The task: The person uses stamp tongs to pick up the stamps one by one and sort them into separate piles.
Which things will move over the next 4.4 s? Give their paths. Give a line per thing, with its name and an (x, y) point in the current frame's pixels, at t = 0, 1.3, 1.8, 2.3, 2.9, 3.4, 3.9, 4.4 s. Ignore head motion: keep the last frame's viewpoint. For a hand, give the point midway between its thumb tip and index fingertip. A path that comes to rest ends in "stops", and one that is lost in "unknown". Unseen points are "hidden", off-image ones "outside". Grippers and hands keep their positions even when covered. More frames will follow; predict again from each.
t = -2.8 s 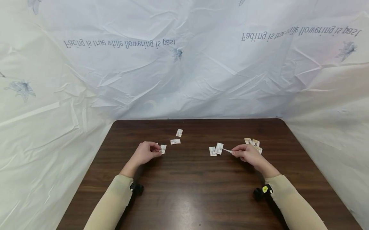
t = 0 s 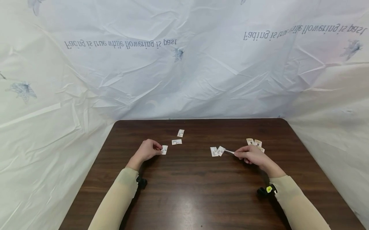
metal stamp tongs: (231, 152) (222, 151) (205, 150) (186, 154) (174, 153) (172, 152) stops
right hand: (236, 155) (227, 153) (211, 153) (190, 157) (177, 156) (174, 156) stops

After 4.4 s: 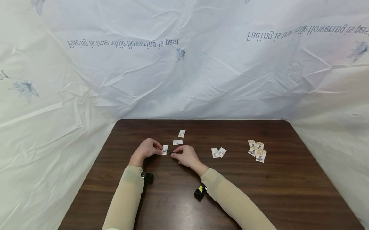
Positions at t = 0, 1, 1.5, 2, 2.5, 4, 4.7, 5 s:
metal stamp tongs: (171, 152) (171, 152) (171, 152) (173, 152) (175, 151) (208, 155) (225, 157) (228, 158)
small white stamp: (165, 149) (165, 150) (165, 150) (166, 148) (168, 148) (201, 151) (216, 153) (219, 154)
right hand: (172, 155) (173, 155) (173, 155) (174, 154) (177, 154) (213, 158) (229, 160) (232, 161)

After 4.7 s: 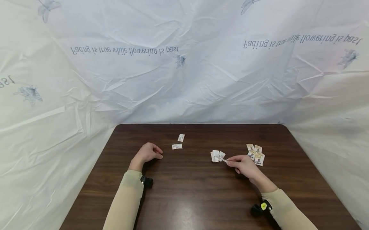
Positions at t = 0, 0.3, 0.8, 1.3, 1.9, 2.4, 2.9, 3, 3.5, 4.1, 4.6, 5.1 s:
metal stamp tongs: (224, 160) (227, 162) (230, 164) (231, 166) (232, 165) (229, 162) (220, 160) (213, 160) (184, 156) (170, 153) (166, 152) (165, 152)
small white stamp: (216, 156) (218, 157) (222, 161) (220, 165) stops
left hand: (162, 157) (162, 157) (162, 157) (162, 157) (162, 157) (162, 157) (159, 154) (157, 154) (156, 156) stops
right hand: (228, 163) (232, 164) (235, 167) (236, 169) (237, 168) (235, 165) (223, 163) (218, 162) (188, 158) (172, 156) (169, 154) (167, 154)

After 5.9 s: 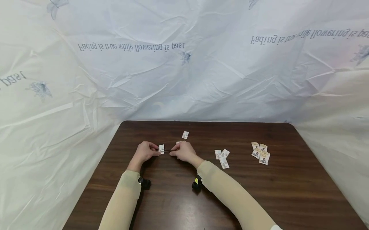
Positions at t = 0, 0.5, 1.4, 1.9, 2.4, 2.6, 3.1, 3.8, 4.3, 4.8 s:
metal stamp tongs: (170, 151) (170, 150) (171, 152) (175, 152) (185, 152) (192, 153) (211, 155) (224, 158) (225, 161) (226, 162)
small white stamp: (161, 149) (162, 149) (164, 150) (169, 150) (178, 149) (184, 150) (203, 151) (215, 154) (216, 157) (218, 159)
left hand: (159, 153) (159, 152) (159, 151) (160, 150) (169, 147) (174, 145) (179, 143) stops
right hand: (170, 153) (170, 153) (172, 155) (177, 156) (188, 156) (195, 156) (215, 158) (228, 162) (229, 166) (231, 167)

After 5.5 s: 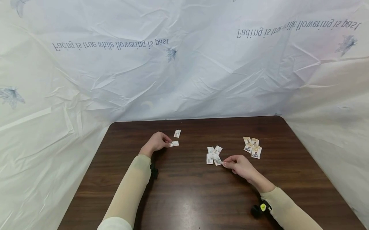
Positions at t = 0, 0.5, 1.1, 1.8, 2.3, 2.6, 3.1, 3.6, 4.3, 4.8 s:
metal stamp tongs: (219, 162) (222, 162) (220, 160) (208, 156) (193, 152) (186, 150) (183, 146) (182, 145) (180, 147) (179, 146)
right hand: (225, 166) (226, 166) (225, 163) (214, 159) (197, 156) (189, 154) (186, 149) (186, 149) (183, 150) (183, 151)

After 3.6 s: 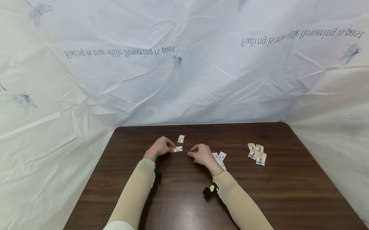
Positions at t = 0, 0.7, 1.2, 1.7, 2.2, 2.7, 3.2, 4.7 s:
metal stamp tongs: (186, 150) (184, 152) (183, 151) (183, 152) (184, 152) (184, 153) (187, 155) (196, 168)
small white stamp: (178, 149) (178, 149) (178, 149) (177, 149) (178, 149) (178, 149) (177, 154) (189, 174)
left hand: (175, 150) (175, 150) (175, 150) (175, 150) (175, 150) (176, 149) (171, 150) (187, 179)
right hand: (190, 154) (187, 155) (187, 156) (187, 156) (187, 156) (187, 156) (191, 158) (201, 169)

